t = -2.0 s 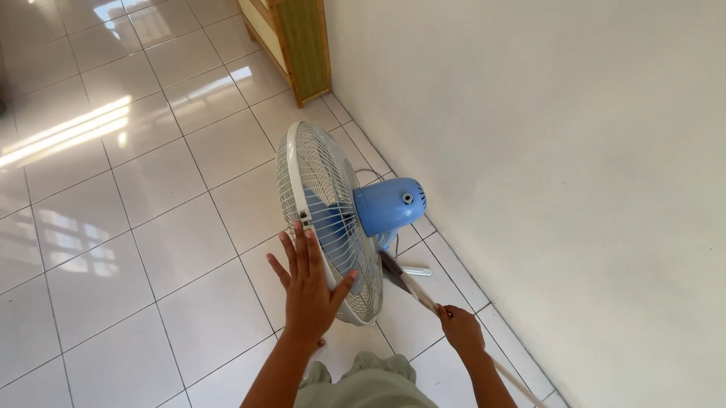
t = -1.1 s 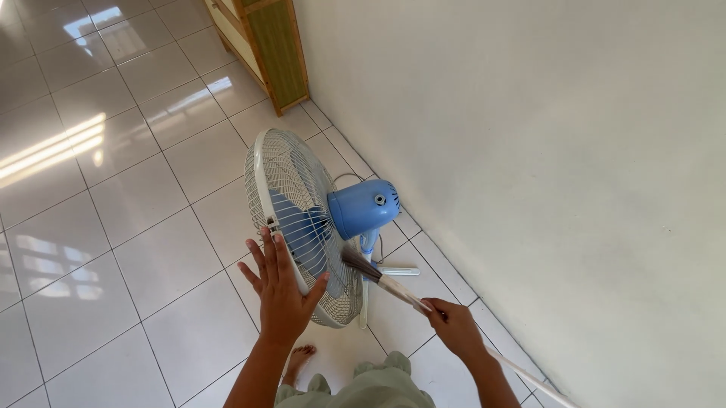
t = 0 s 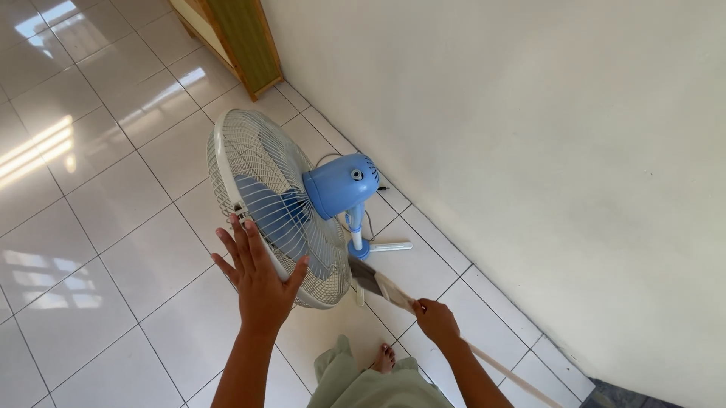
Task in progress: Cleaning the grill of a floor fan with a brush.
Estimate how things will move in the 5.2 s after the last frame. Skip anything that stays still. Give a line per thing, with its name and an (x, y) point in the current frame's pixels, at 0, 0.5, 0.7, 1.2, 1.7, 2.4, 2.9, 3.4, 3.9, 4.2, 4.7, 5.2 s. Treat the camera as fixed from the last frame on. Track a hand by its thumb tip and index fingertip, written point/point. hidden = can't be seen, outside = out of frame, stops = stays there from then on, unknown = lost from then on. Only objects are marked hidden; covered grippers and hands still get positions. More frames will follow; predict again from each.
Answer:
long-handled beige brush with grey bristles: (392, 292) (376, 253) (385, 257) (393, 250) (378, 259) (383, 281) (392, 294) (393, 276) (395, 285) (382, 247) (387, 264) (379, 259)
right hand: (414, 302)/(416, 309) (397, 260)/(392, 254) (403, 265)/(406, 267) (415, 265)/(408, 268) (400, 272)/(405, 282) (408, 294)/(411, 298) (412, 306)/(415, 302) (425, 298)/(427, 321) (410, 293)/(417, 302) (410, 273)/(404, 275) (408, 277)/(415, 284) (402, 270)/(399, 262)

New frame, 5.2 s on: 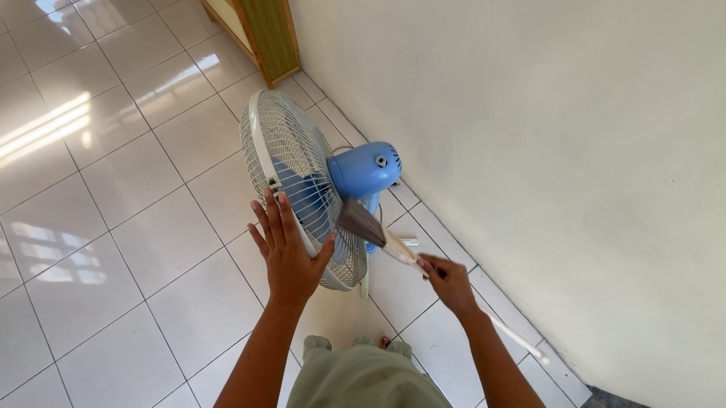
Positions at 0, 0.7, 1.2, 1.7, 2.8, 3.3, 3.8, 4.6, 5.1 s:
long-handled beige brush with grey bristles: (398, 247) (406, 245) (405, 287) (383, 283) (403, 292) (398, 288) (407, 278) (375, 243) (390, 255)
left hand: (334, 234)/(280, 198) (332, 233)/(279, 196) (322, 233)/(281, 195) (324, 235)/(300, 189) (345, 253)/(303, 190) (342, 257)/(296, 199) stops
right hand: (421, 259)/(418, 252) (435, 263)/(431, 289) (426, 306)/(429, 311) (398, 314)/(404, 304) (417, 320)/(420, 323) (412, 306)/(413, 305) (423, 304)/(415, 324) (398, 276)/(399, 263) (410, 285)/(411, 289)

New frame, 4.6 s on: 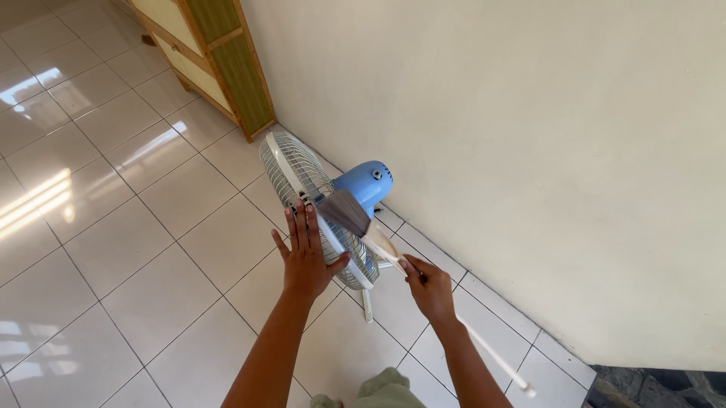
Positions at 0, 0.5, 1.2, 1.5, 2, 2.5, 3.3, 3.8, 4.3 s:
long-handled beige brush with grey bristles: (380, 241) (393, 255) (398, 261) (380, 232) (390, 236) (401, 266) (389, 232) (391, 213) (404, 198)
left hand: (354, 256)/(309, 209) (355, 254)/(310, 207) (356, 252)/(312, 206) (356, 254)/(313, 206) (356, 252)/(308, 204) (358, 251)/(306, 205) (356, 251)/(305, 206) (355, 253)/(303, 206) (359, 236)/(298, 196)
right hand: (405, 265)/(404, 256) (416, 278)/(417, 283) (417, 275)/(419, 279) (408, 258)/(405, 245) (414, 260)/(413, 248) (423, 286)/(426, 290) (411, 243)/(412, 247) (416, 230)/(420, 231) (432, 213)/(435, 218)

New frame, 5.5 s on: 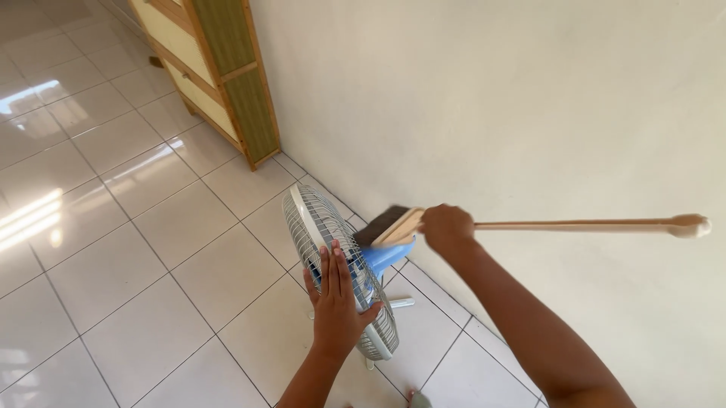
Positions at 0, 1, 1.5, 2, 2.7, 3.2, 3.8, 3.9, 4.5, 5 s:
long-handled beige brush with grey bristles: (402, 227) (432, 235) (441, 245) (425, 273) (405, 303) (411, 308) (420, 319) (423, 325) (429, 325) (443, 325)
blue and white floor fan: (347, 265) (356, 265) (356, 261) (359, 258) (363, 255) stops
left hand: (384, 308)/(335, 252) (387, 292)/(341, 248) (387, 290)/(340, 247) (389, 292)/(345, 244) (389, 292)/(345, 246) (390, 292)/(347, 245) (391, 293)/(348, 247) (391, 294)/(348, 248) (389, 290)/(351, 250) (389, 287)/(355, 249)
right hand: (422, 230)/(431, 230) (454, 248)/(454, 244) (466, 261)/(465, 265) (447, 283)/(437, 299) (427, 314)/(427, 314) (431, 319)/(427, 316) (444, 333)/(435, 326) (443, 336)/(442, 339) (455, 342)/(450, 335) (473, 341)/(459, 326)

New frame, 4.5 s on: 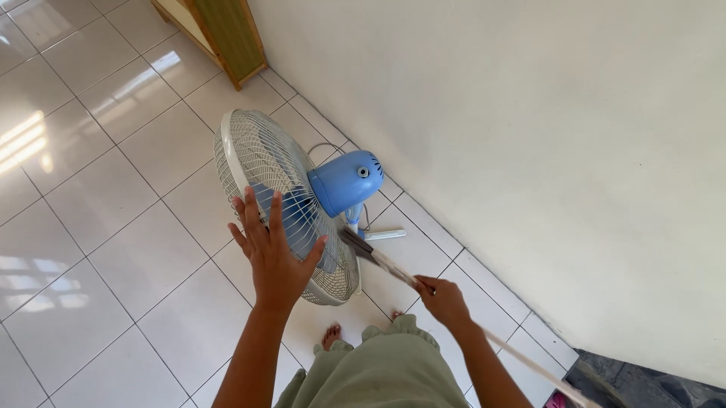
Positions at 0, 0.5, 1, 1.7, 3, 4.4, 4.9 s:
long-handled beige brush with grey bristles: (390, 266) (397, 271) (384, 279) (371, 267) (339, 327) (382, 325) (386, 314)
blue and white floor fan: (299, 202) (293, 203) (281, 210) (285, 211) (268, 202) (286, 206) (296, 203)
left hand: (328, 237)/(276, 195) (324, 235)/(279, 195) (306, 251)/(241, 205) (311, 272)/(245, 199) (308, 275)/(283, 197) (339, 264)/(307, 201) (352, 252)/(322, 186)
right hand: (414, 284)/(412, 277) (426, 289)/(414, 272) (414, 318)/(412, 294) (394, 300)/(404, 288) (342, 375)/(356, 358) (364, 362)/(374, 352) (372, 342)/(364, 338)

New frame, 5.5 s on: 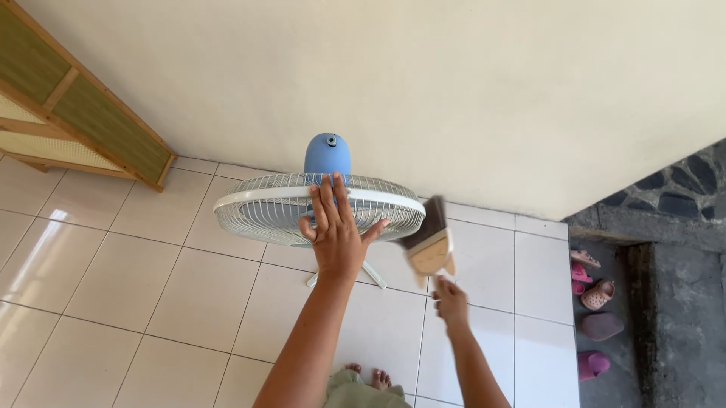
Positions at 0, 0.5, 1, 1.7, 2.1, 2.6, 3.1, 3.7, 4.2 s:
long-handled beige brush with grey bristles: (432, 255) (426, 240) (327, 231) (379, 218) (334, 222) (351, 235) (385, 240) (406, 249) (426, 252)
blue and white floor fan: (321, 202) (318, 203) (316, 207) (321, 215) (318, 210) (307, 211) (315, 203) (316, 201) (321, 200)
left hand: (385, 217)/(333, 179) (368, 224)/(303, 176) (310, 214)/(271, 189) (304, 261)/(272, 196) (312, 259)/(283, 195) (324, 238)/(287, 179) (340, 220)/(303, 167) stops
right hand: (441, 276)/(434, 283) (450, 269)/(455, 252) (356, 260)/(361, 240) (400, 248)/(418, 240) (354, 256)/(371, 246) (370, 267)/(384, 251) (407, 279)/(417, 263) (423, 285)/(431, 275) (441, 296)/(447, 293)

